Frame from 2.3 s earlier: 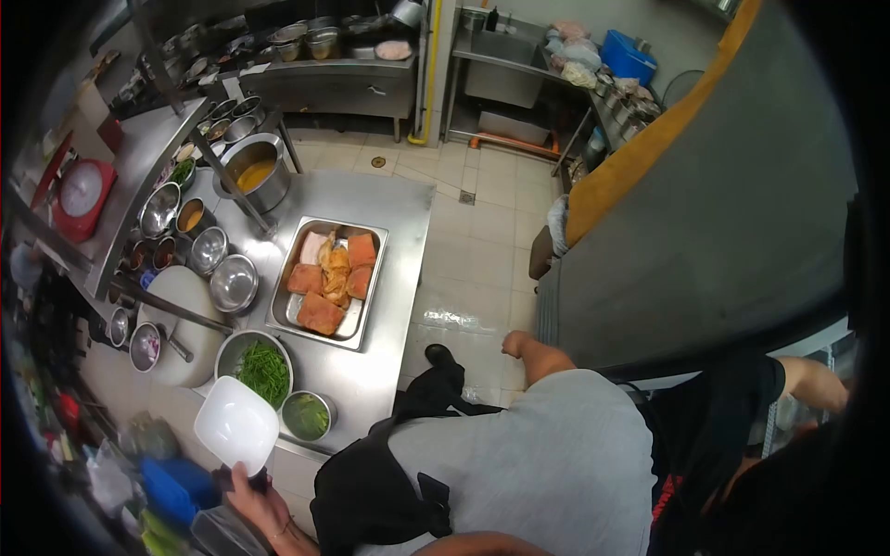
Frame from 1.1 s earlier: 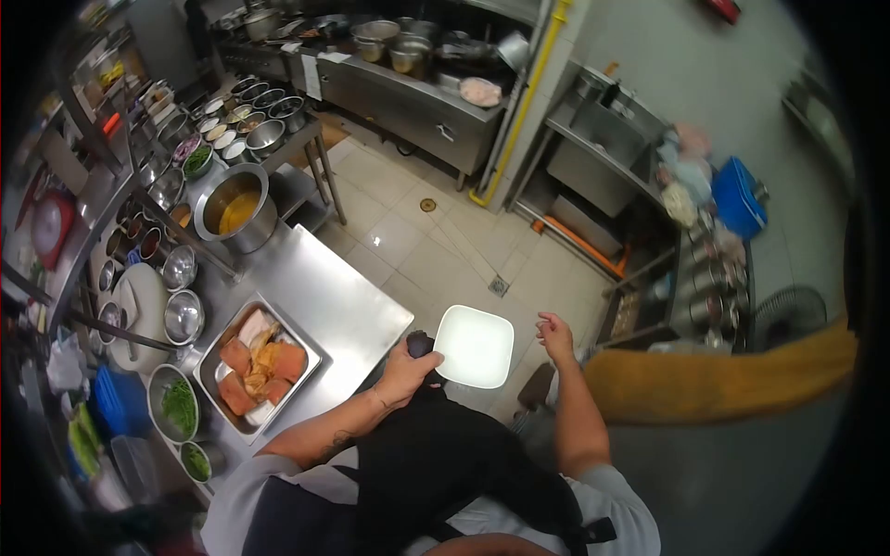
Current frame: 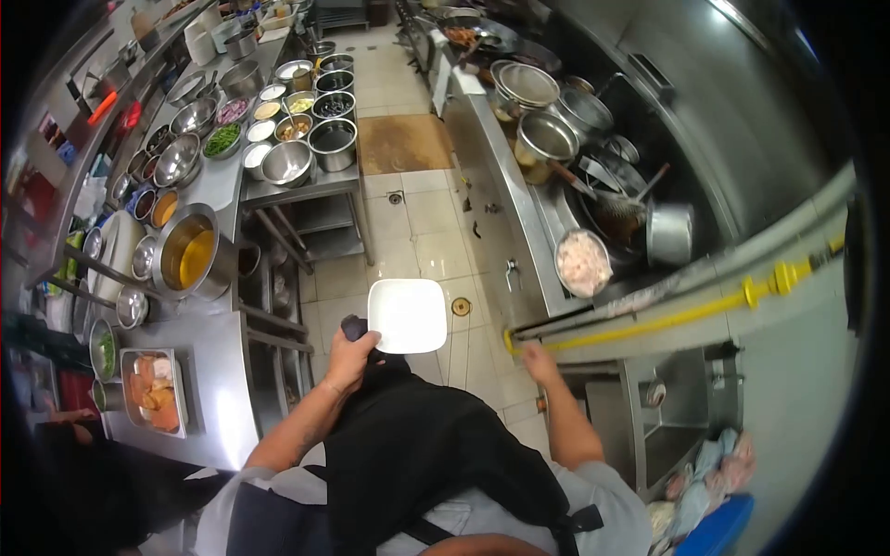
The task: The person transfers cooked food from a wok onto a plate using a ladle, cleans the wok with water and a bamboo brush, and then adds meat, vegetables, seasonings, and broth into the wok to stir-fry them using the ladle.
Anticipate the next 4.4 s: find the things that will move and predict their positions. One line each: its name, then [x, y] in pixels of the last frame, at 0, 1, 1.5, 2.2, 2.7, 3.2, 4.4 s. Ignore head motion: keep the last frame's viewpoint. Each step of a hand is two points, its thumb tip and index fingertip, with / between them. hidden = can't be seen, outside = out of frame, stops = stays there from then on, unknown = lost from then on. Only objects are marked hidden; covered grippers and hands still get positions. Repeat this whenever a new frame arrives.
white square plate: [407, 316] [373, 60] [292, 39] [257, 57] stops
dark folded cloth: [353, 328] [351, 69] [289, 46] [377, 22] [442, 24] [491, 32] [473, 9]
black wok: [480, 35] [480, 35] [480, 35] [480, 35] [484, 36] [523, 42] [520, 19]
long metal ladle: hidden [478, 48] [478, 48] [484, 40] [514, 39] [502, 32] [498, 15]
stir-fried meat and vegetables: [464, 35] [464, 35] [464, 35] [464, 35] [467, 34] [512, 38] [531, 9]
left hand: [379, 331]/[375, 323] [362, 66]/[360, 67] [297, 40]/[295, 44] [377, 15]/[377, 21] [449, 24]/[449, 28] [495, 32]/[492, 33] [474, 8]/[480, 9]
right hand: [523, 352]/[525, 343] [485, 54]/[484, 51] [468, 15]/[467, 11] [466, 45]/[479, 43] [484, 39]/[492, 41] [479, 30]/[495, 28] [474, 13]/[486, 12]

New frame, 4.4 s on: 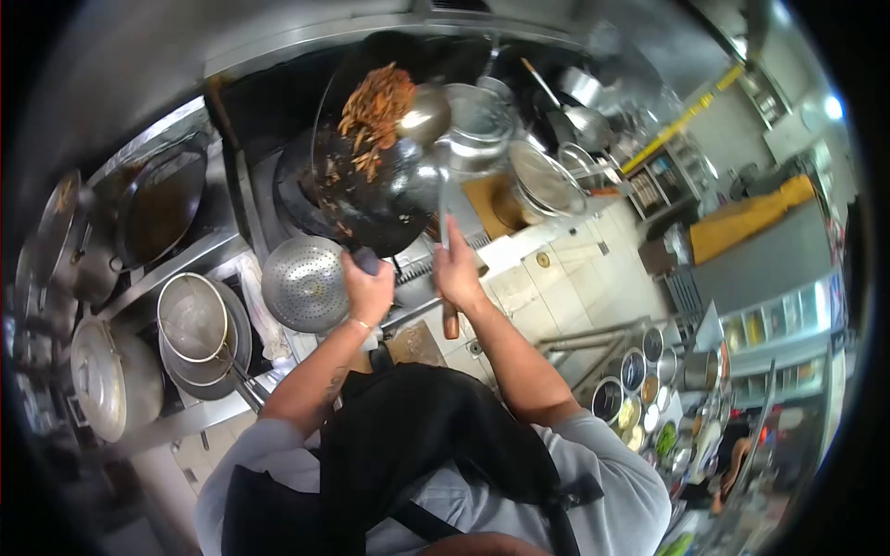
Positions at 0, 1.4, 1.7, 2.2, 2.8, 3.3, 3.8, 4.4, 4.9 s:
dark folded cloth: [366, 260] [474, 536] [454, 517] [420, 484] [435, 460] [526, 519] [586, 539] [612, 544] [615, 542]
black wok: [382, 146] [537, 547] [534, 503] [529, 437] [527, 463] [574, 555] outside outside outside
long metal ladle: [444, 188] outside outside outside outside outside outside outside outside
stir-fried meat and vegetables: [377, 108] outside outside stops
left hand: [379, 253]/[357, 242] [480, 543]/[475, 542] [460, 521]/[455, 524] [442, 474]/[439, 480] [446, 467]/[441, 468] [527, 529]/[521, 529] [582, 546]/[578, 546] [607, 552]/[604, 552] [608, 552]/[607, 552]
right hand: [446, 244]/[457, 214] outside outside outside outside outside outside outside outside

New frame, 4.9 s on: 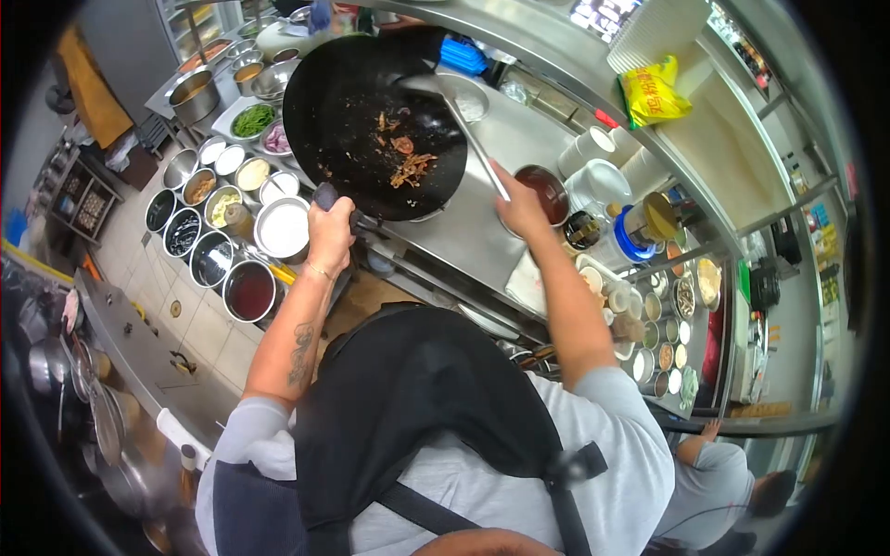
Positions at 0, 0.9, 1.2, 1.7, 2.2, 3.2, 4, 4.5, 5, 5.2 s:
dark folded cloth: [327, 197] [321, 186] [326, 185] [331, 181] [254, 401] [225, 555] outside outside [330, 548] [318, 546]
black wok: [375, 126] [358, 120] [358, 117] [361, 119] [225, 275] outside stops
long metal ladle: [466, 135] [465, 175] [445, 200] [482, 207] [268, 186] [145, 537] [122, 507] [144, 529] [116, 488] [119, 498]
left hand: [348, 194]/[346, 199] [337, 184]/[332, 185] [343, 181]/[336, 182] [344, 176]/[329, 177] [243, 389]/[248, 390] outside/[223, 554] outside outside outside/[314, 542] [312, 548]/[311, 546]
right hand: [502, 203]/[493, 163] [514, 245]/[501, 207] [479, 268]/[474, 230] [528, 278]/[521, 240] [365, 267]/[328, 234] [150, 532]/[147, 534] [121, 502]/[121, 502] [125, 501]/[129, 505] [128, 489]/[120, 484] [119, 495]/[120, 496]

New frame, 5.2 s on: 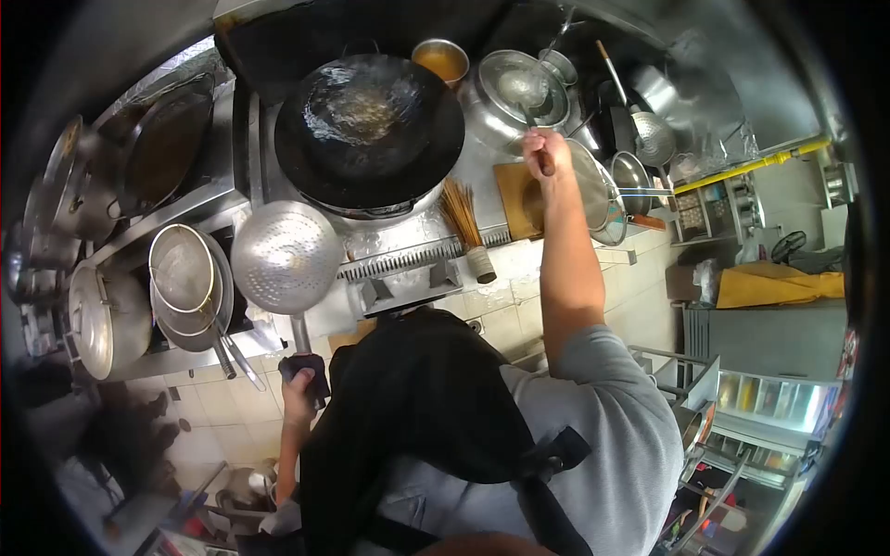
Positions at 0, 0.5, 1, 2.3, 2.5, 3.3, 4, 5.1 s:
dark folded cloth: [305, 375] [353, 238] [379, 239] [261, 366] [241, 348] [263, 379] [625, 486] [241, 373]
long metal ladle: [533, 122] [514, 141] [565, 139] [524, 122] [530, 141] [531, 120] [518, 175] [459, 243]
perforated metal skimmer: [285, 257] [365, 144] [365, 114] [291, 255] stops
bamboo wok brush: [467, 231] [467, 231] [467, 231] [467, 231] [467, 231] [467, 231] [467, 231] [335, 124]
left hand: [307, 369]/[307, 355] [366, 225]/[368, 233] [390, 251]/[368, 229] [256, 359]/[261, 337] [229, 337]/[240, 317] [255, 367]/[261, 349] [607, 469]/[561, 384] [232, 357]/[241, 349]
right hand: [534, 126]/[534, 128] [512, 156]/[503, 137] [525, 171]/[548, 143] [535, 128]/[533, 133] [548, 158]/[544, 149] [521, 125]/[521, 129] [514, 236]/[518, 201] [349, 150]/[355, 141]

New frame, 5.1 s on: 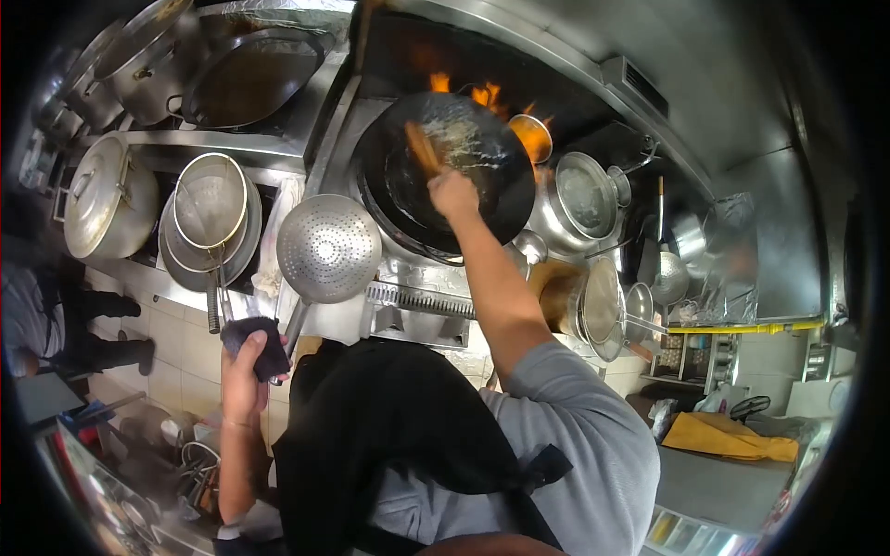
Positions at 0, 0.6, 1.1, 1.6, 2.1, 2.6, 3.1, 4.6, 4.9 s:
dark folded cloth: [257, 346] [255, 320] [396, 264] [431, 254] [410, 260] [454, 224] [427, 232] [355, 318] [274, 355]
black wok: [442, 174] [442, 174] [442, 174] [446, 174] [459, 163] [480, 156] [485, 155] [450, 175] [450, 175]
long metal ladle: [528, 254] [528, 254] [528, 254] [528, 254] [528, 254] [528, 254] [526, 315] [598, 244] [596, 246]
bamboo wok brush: [427, 153] [482, 145] [509, 185] [451, 144] [551, 257] [519, 337] [502, 310] stops
left hand: [257, 328]/[264, 322] [261, 304]/[265, 296] [403, 238]/[409, 263] [447, 238]/[447, 247] [430, 263]/[429, 271] [473, 231]/[465, 239] [442, 242]/[422, 222] [362, 297]/[365, 299] [265, 331]/[283, 335]
right hand: [436, 186]/[441, 180] [478, 166]/[482, 169] [506, 206]/[509, 208] [454, 166]/[458, 163] [562, 297]/[569, 278] [530, 375]/[536, 359] [503, 351]/[508, 350] [593, 248]/[594, 253] [610, 288]/[606, 276]

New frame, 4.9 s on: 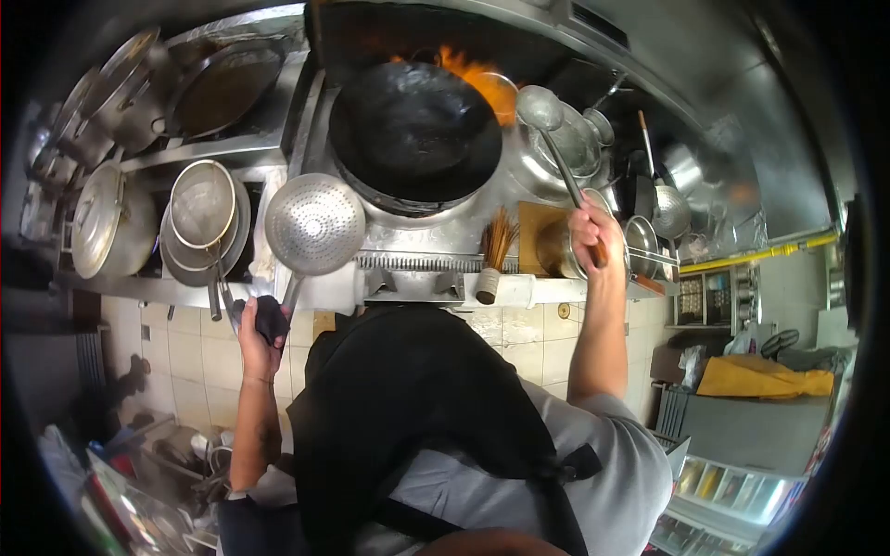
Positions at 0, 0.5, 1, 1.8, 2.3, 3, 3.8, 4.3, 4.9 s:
dark folded cloth: [263, 317] [248, 320] [253, 326] [285, 285] [425, 174] [303, 246] [276, 300] [280, 301] [269, 291]
long metal ladle: [562, 161] [584, 157] [552, 119] [581, 177] [501, 153] [569, 147] [569, 148] [546, 142] [516, 262]
perforated metal skimmer: [314, 224] [314, 224] [314, 224] [310, 133] [449, 127] [316, 98] [275, 135] [275, 137] [261, 142]
left hand: [252, 293]/[270, 298] [241, 301]/[253, 302] [253, 311]/[259, 308] [299, 275]/[302, 263] [438, 164]/[435, 172] [315, 244]/[308, 224] [285, 296]/[280, 276] [289, 294]/[284, 276] [277, 288]/[275, 274]
right hand: [586, 199]/[580, 189] [569, 198]/[576, 181] [557, 108]/[559, 112] [579, 175]/[581, 180] [514, 197]/[515, 178] [560, 140]/[567, 147] [557, 141]/[562, 146] [525, 195]/[545, 169] [483, 279]/[492, 256]

